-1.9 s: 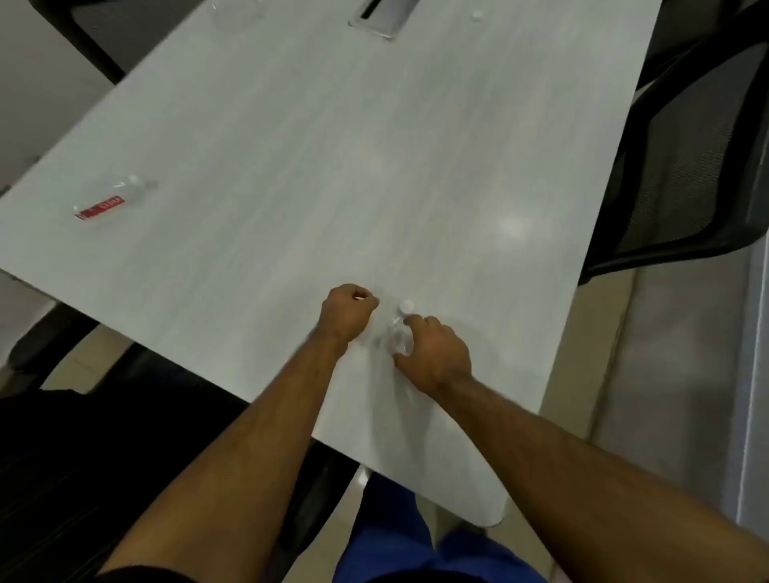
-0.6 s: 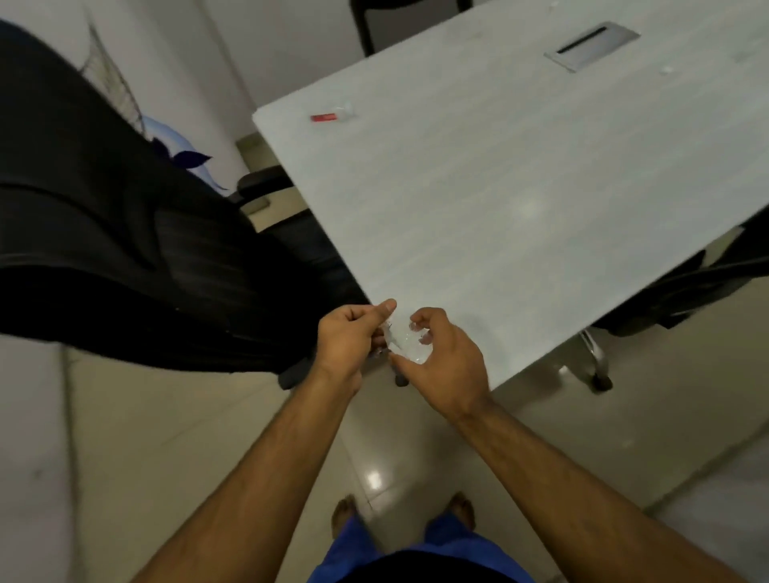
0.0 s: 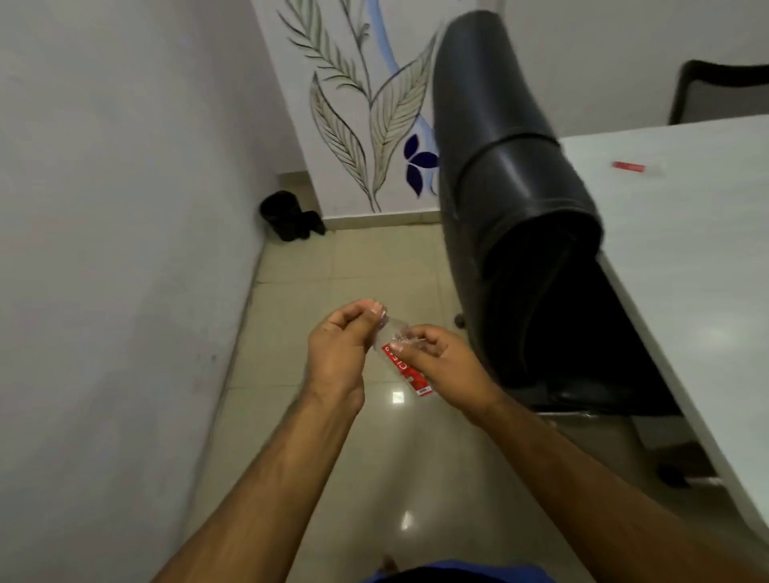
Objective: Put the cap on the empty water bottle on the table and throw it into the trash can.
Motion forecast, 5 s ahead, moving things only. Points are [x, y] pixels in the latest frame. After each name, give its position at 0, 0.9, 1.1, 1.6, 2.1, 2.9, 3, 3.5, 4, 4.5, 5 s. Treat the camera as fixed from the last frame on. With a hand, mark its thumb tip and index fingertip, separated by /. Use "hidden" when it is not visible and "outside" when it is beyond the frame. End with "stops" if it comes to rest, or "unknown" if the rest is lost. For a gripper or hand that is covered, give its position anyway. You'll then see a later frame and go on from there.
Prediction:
clear plastic bottle with red label: [405, 355] [310, 124] [350, 101] [451, 81] [560, 105] [570, 122] [542, 113] [393, 116] [291, 122] [266, 135] [284, 193]
white bottle cap: [380, 313] [297, 90] [343, 66] [462, 51] [589, 82] [593, 113] [559, 104] [382, 109] [271, 110] [254, 122] [280, 180]
capped clear bottle with red label: [637, 167] [637, 167] [637, 167] [637, 167] [637, 167] [600, 130] [571, 114] [408, 120] [285, 134] [255, 136] [276, 196]
left hand: [381, 313]/[378, 306] [300, 102]/[306, 99] [346, 78]/[351, 78] [456, 61]/[456, 61] [580, 93]/[580, 96] [599, 125]/[603, 135] [572, 112]/[571, 114] [405, 113]/[401, 120] [283, 124]/[282, 135] [252, 130]/[249, 136] [276, 191]/[278, 196]
right hand: [391, 344]/[395, 340] [306, 100]/[302, 126] [351, 80]/[341, 103] [458, 63]/[452, 85] [566, 98]/[564, 107] [573, 119]/[575, 126] [541, 112]/[545, 114] [392, 115]/[395, 119] [288, 118]/[285, 123] [265, 132]/[267, 136] [285, 191]/[285, 194]

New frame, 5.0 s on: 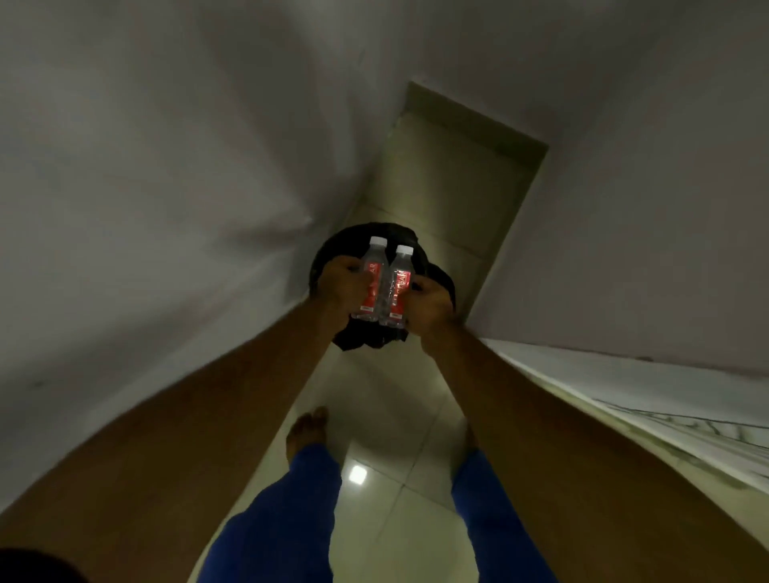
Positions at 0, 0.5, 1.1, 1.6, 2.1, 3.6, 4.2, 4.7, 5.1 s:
right hand: [404, 292]/[397, 287] [410, 309]/[419, 291] unknown

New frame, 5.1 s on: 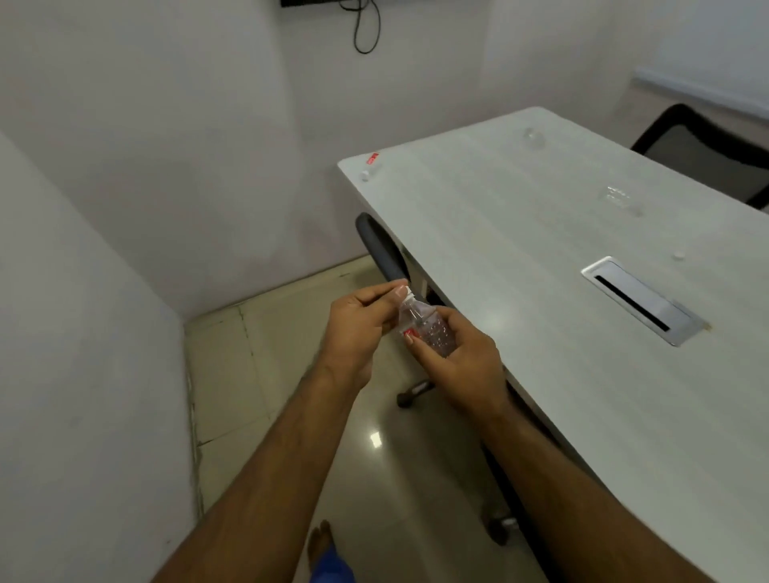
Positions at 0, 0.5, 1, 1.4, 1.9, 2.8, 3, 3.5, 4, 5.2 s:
clear plastic bottle with red label: [427, 327] [275, 213] [321, 128] [351, 107] [369, 126] [381, 152] [384, 224] outside hidden hidden
white bottle cap: [406, 290] [293, 201] [343, 144] [368, 115] [396, 148] [444, 185] [468, 272] outside hidden hidden
capped clear bottle with red label: [371, 166] [371, 166] [371, 166] [371, 166] [378, 160] [421, 204] [440, 268] outside hidden hidden
left hand: [401, 292]/[405, 285] [286, 196]/[291, 195] [332, 134]/[334, 139] [366, 109]/[373, 112] [369, 163]/[384, 158] [434, 187]/[435, 208] [453, 253]/[448, 275] outside unknown
right hand: [409, 333]/[419, 312] [293, 219]/[297, 225] [326, 152]/[343, 150] [370, 122]/[351, 132] [390, 158]/[382, 165] [429, 201]/[427, 211] [443, 291]/[445, 296] outside unknown

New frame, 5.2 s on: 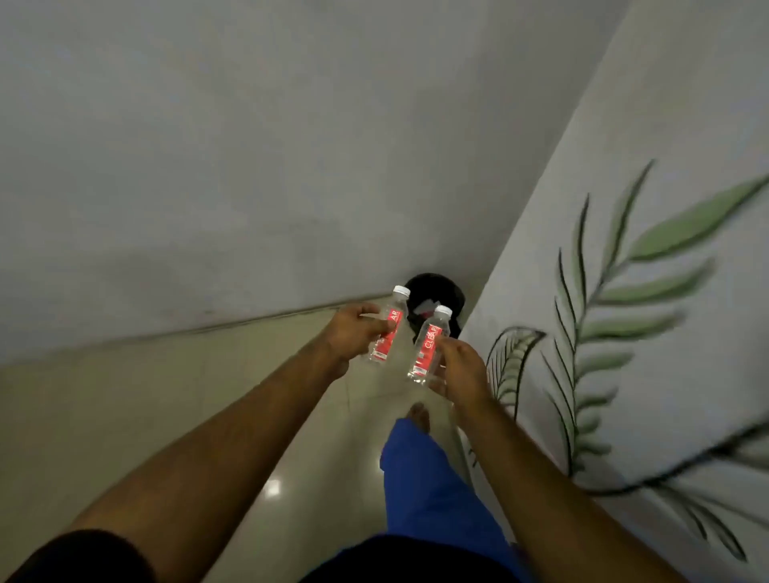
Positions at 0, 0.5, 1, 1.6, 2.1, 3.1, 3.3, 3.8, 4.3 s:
clear plastic bottle with red label: [429, 346] [425, 258] [433, 303] hidden hidden hidden hidden hidden hidden
white bottle cap: [443, 311] [441, 242] [449, 299] hidden hidden hidden hidden hidden hidden
capped clear bottle with red label: [388, 326] [413, 241] [428, 289] hidden hidden hidden hidden hidden hidden
left hand: [396, 328]/[385, 317] [412, 242]/[413, 237] [436, 288]/[429, 288] [440, 268]/[445, 269] [373, 365]/[387, 371] outside outside unknown
right hand: [437, 342]/[429, 344] [433, 263]/[424, 259] [442, 296]/[431, 303] [444, 280]/[444, 274] [339, 398]/[345, 396] outside outside unknown

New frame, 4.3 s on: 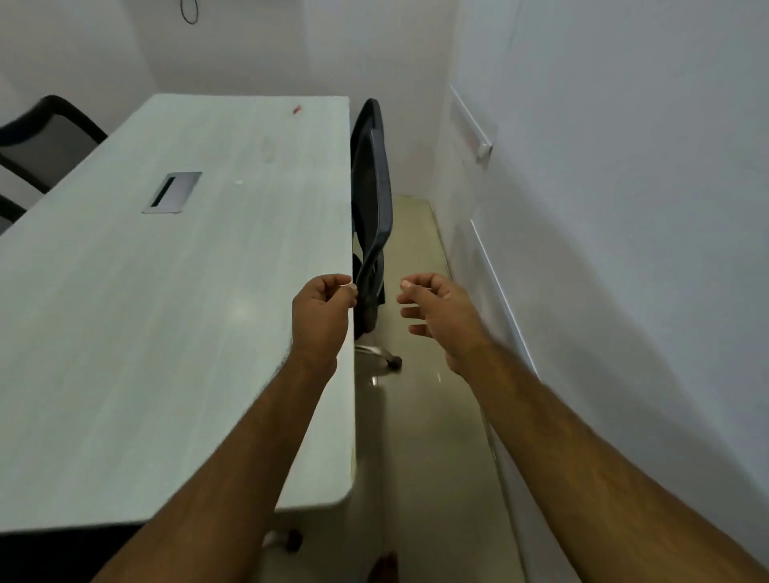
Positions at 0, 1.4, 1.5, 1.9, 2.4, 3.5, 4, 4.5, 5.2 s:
clear plastic bottle with red label: [268, 149] [268, 149] [268, 149] [269, 150] [261, 156] [319, 73] [342, 64] [331, 70] [313, 92]
white bottle cap: [239, 183] [239, 183] [239, 183] [239, 183] [240, 182] [303, 74] [323, 56] [313, 66] [300, 86]
left hand: [349, 287]/[351, 280] [301, 128]/[295, 133] [294, 133]/[288, 138] [273, 150]/[266, 155] [245, 175]/[233, 184] [304, 66]/[303, 71] [325, 52]/[324, 52] [314, 65]/[315, 62] [298, 107]/[293, 110]
right hand: [406, 282]/[401, 284] [302, 116]/[298, 116] [295, 121]/[289, 121] [276, 147]/[262, 145] [257, 148]/[253, 154] [321, 69]/[312, 65] [337, 53]/[335, 61] [323, 58]/[326, 72] [311, 86]/[313, 93]

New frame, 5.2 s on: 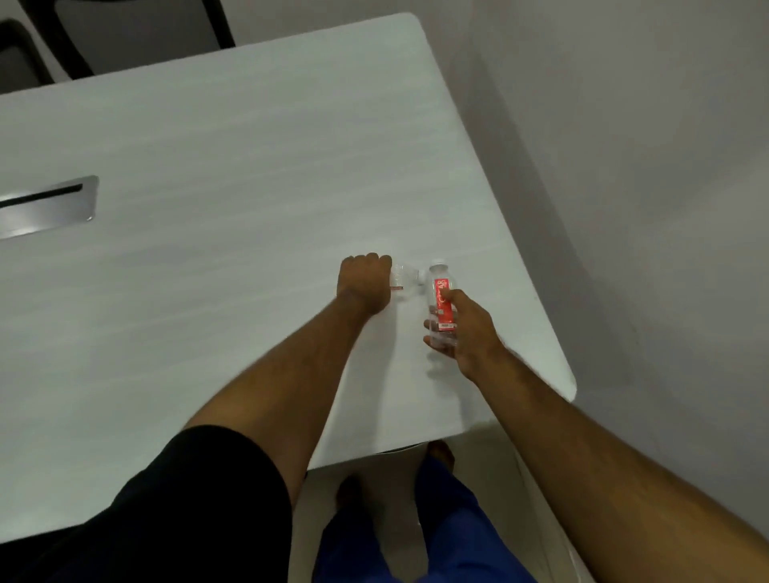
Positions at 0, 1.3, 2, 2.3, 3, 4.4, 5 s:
clear plastic bottle with red label: [442, 303] outside outside outside outside outside outside
white bottle cap: [439, 258] outside outside outside outside outside outside
capped clear bottle with red label: [390, 278] outside outside outside outside outside outside
left hand: [386, 281]/[381, 270] outside outside outside outside outside outside
right hand: [445, 293]/[434, 305] outside outside outside outside outside outside

